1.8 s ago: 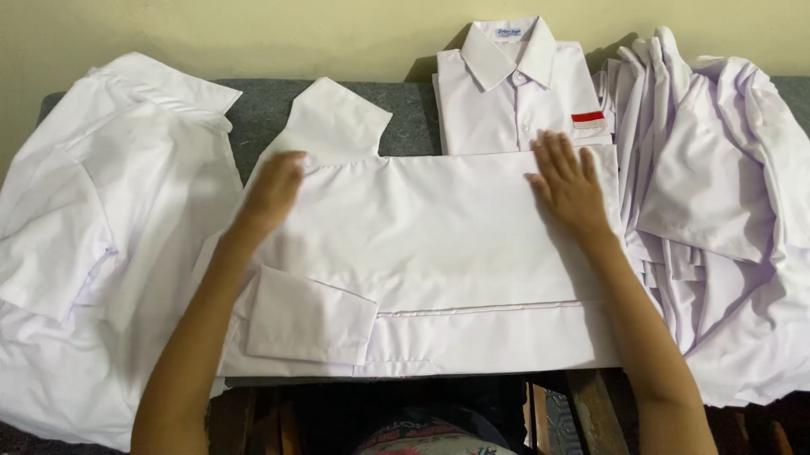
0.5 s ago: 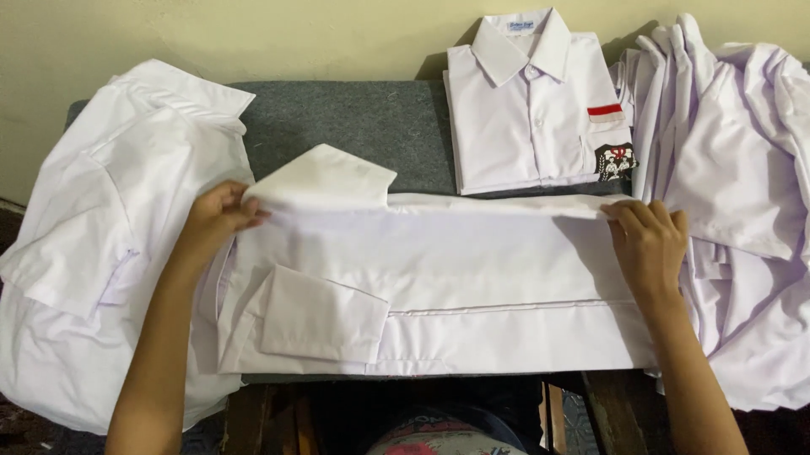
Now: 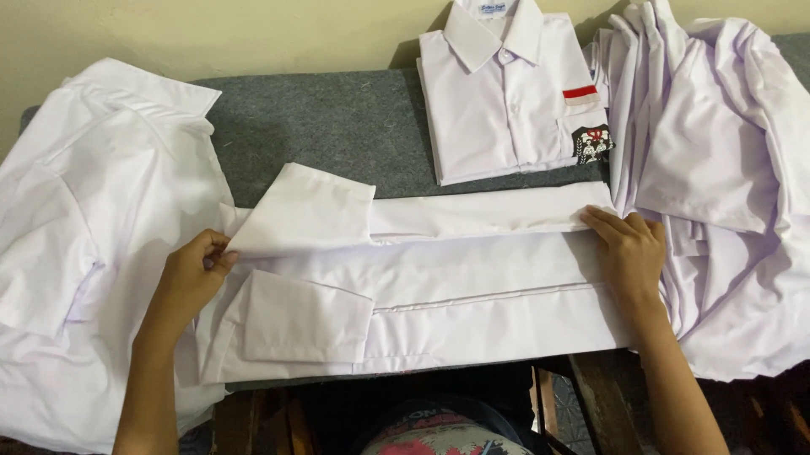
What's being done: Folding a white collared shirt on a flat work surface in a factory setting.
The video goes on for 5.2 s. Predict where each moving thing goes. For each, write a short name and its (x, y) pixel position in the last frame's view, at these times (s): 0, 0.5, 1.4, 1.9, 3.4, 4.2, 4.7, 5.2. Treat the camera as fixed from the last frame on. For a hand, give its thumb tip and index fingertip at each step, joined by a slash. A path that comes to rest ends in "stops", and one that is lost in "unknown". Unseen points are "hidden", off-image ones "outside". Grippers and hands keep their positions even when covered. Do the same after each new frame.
left hand: (233, 255)/(233, 253) (233, 264)/(237, 256) (434, 229)/(422, 185) (421, 236)/(418, 197) (420, 236)/(417, 197) (421, 237)/(418, 197) (316, 215)/(326, 198) (204, 238)/(223, 237)
right hand: (602, 228)/(584, 213) (590, 236)/(585, 219) (424, 240)/(418, 198) (466, 222)/(460, 194) (555, 244)/(557, 209) (547, 229)/(567, 196) (407, 234)/(401, 215) (353, 226)/(358, 220)

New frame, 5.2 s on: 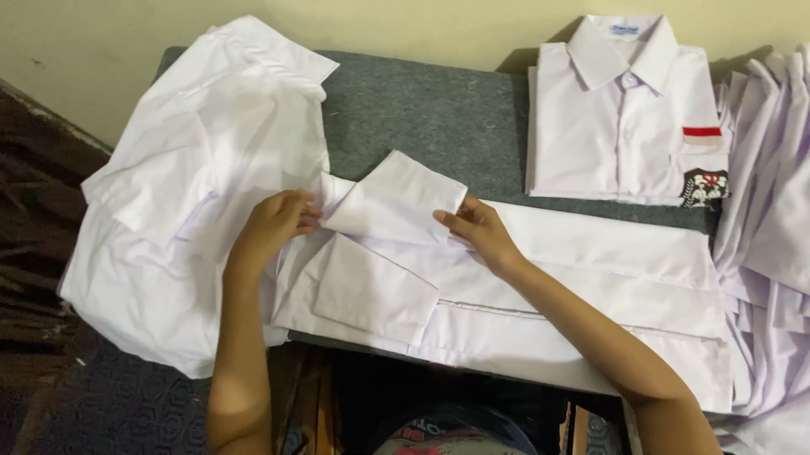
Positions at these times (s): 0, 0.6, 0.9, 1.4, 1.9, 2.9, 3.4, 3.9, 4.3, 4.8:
left hand: (307, 195)/(318, 199) (337, 182)/(318, 174) (326, 180)/(322, 165) (330, 171)/(317, 148) (317, 171)/(300, 150) (320, 172)/(312, 191) (318, 165)/(309, 185) (395, 222)/(396, 194) (398, 233)/(397, 195) (397, 231)/(395, 196)
right hand: (436, 216)/(440, 213) (430, 298)/(420, 298) (436, 315)/(420, 321) (463, 229)/(449, 206) (473, 236)/(460, 209) (508, 214)/(505, 207) (522, 223)/(519, 211) (414, 244)/(400, 214) (469, 240)/(460, 210) (578, 239)/(567, 213)

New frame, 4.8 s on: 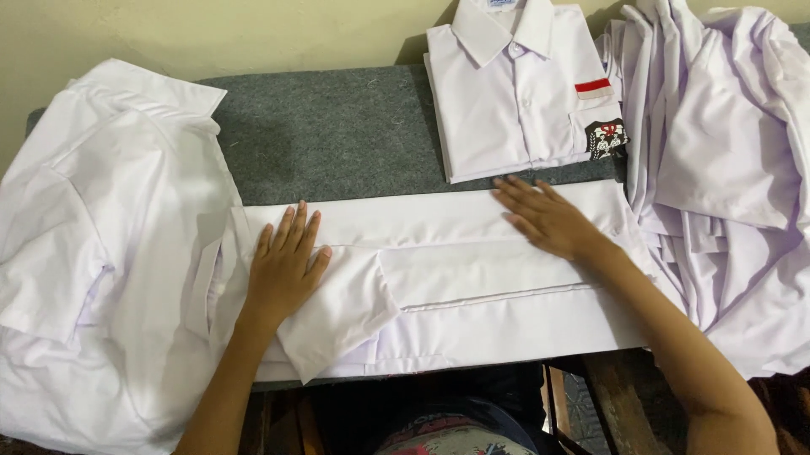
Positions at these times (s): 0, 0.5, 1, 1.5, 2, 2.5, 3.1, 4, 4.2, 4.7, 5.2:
left hand: (328, 251)/(319, 214) (317, 246)/(317, 214) (243, 232)/(276, 206) (300, 292)/(272, 231) (300, 289)/(276, 233) (280, 247)/(294, 230) (278, 242)/(303, 233) (273, 234)/(261, 231) (266, 231)/(256, 230) (319, 243)/(307, 215) (325, 243)/(305, 217)
right hand: (504, 214)/(490, 190) (580, 207)/(574, 173) (368, 261)/(367, 258) (306, 275)/(297, 266) (325, 201)/(324, 198) (379, 268)/(349, 274) (374, 283)/(355, 274) (363, 224)/(371, 202) (359, 217)/(369, 200) (360, 225)/(368, 207) (355, 224)/(349, 220)

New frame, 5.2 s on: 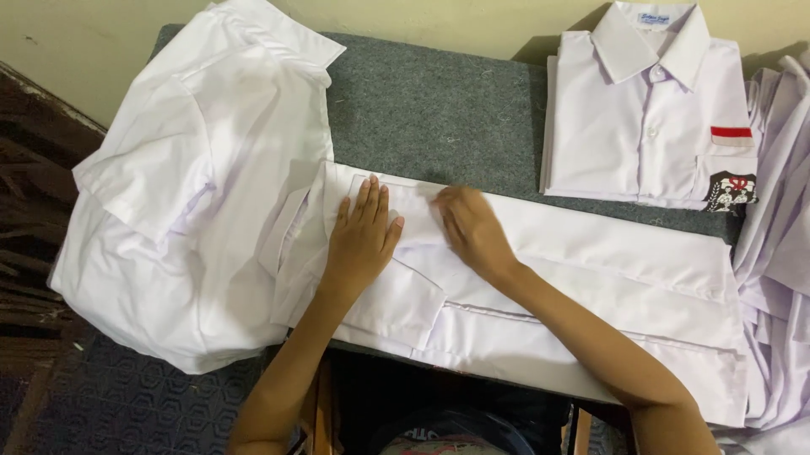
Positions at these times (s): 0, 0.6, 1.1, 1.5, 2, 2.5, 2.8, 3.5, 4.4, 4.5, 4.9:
white collared shirt: (496, 283) (496, 285) (496, 283) (497, 284) (494, 282) (491, 284) (491, 287) (488, 283) (484, 274) (483, 277) (473, 279)
left hand: (401, 221)/(386, 189) (398, 224)/(387, 187) (398, 224)/(387, 188) (398, 223)/(387, 187) (401, 224)/(392, 188) (418, 235)/(411, 193) (419, 236)/(411, 194) (421, 237)/(410, 194) (587, 275)/(604, 253) (613, 264)/(618, 256) (663, 253)/(681, 234)
right hand: (440, 210)/(436, 205) (441, 236)/(417, 219) (459, 287)/(447, 275) (462, 270)/(456, 271) (504, 176)/(502, 159) (432, 246)/(425, 209) (457, 243)/(451, 206) (647, 259)/(647, 227) (753, 358)/(758, 337) (754, 382)/(772, 377) (686, 409)/(699, 414)

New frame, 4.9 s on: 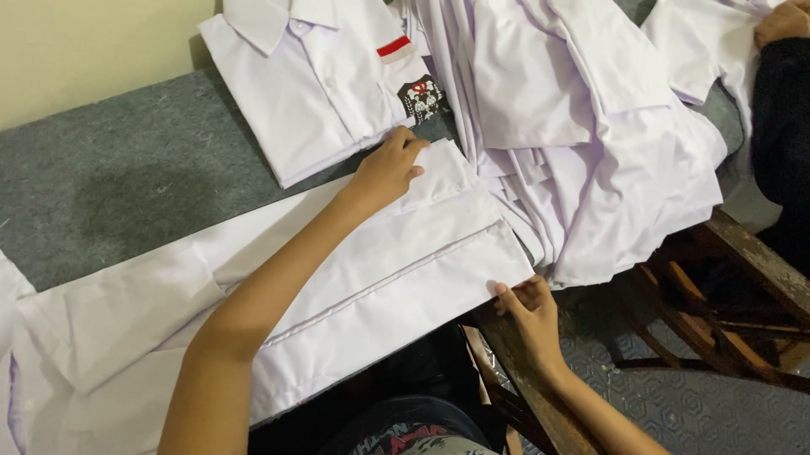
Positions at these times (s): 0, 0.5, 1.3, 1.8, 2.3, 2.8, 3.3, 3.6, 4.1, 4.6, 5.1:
white collared shirt: (281, 301) (286, 299) (235, 306) (234, 311) (233, 312) (236, 312) (237, 310) (240, 309) (232, 311) (230, 314) (226, 314)
left hand: (421, 171)/(424, 148) (439, 148)/(432, 139) (356, 184)/(369, 168) (343, 203)/(367, 189) (377, 178)/(380, 175) (374, 180)/(397, 177) (393, 260)/(373, 246) (386, 256)/(370, 251) (361, 260)/(355, 253) (364, 234)/(373, 216) (397, 276)/(408, 240)
right hand: (500, 285)/(514, 280) (483, 287)/(505, 267) (425, 323)/(406, 304) (424, 330)/(406, 310) (393, 348)/(377, 306) (384, 357)/(365, 305) (421, 279)/(423, 268) (418, 280)/(416, 275) (457, 226)/(474, 222) (351, 295)/(358, 290) (459, 207)/(472, 199)

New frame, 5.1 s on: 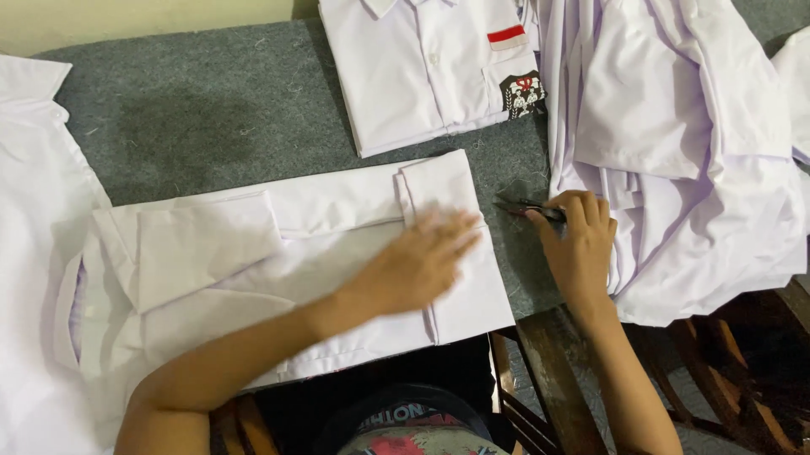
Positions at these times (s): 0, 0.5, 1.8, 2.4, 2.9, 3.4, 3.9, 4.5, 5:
left hand: (461, 270)/(480, 237) (496, 345)/(492, 288) (472, 339)/(503, 294) (482, 338)/(503, 292) (477, 329)/(503, 292) (475, 323)/(502, 294) (503, 340)/(504, 287) (526, 335)/(505, 270) (522, 334)/(510, 265)
right hand: (533, 214)/(551, 210) (440, 217)/(438, 176) (396, 172)/(399, 179) (406, 194)/(401, 186) (401, 178)/(410, 189) (381, 132)/(389, 133) (507, 134)/(489, 130) (436, 237)/(414, 200) (448, 169)/(439, 145)

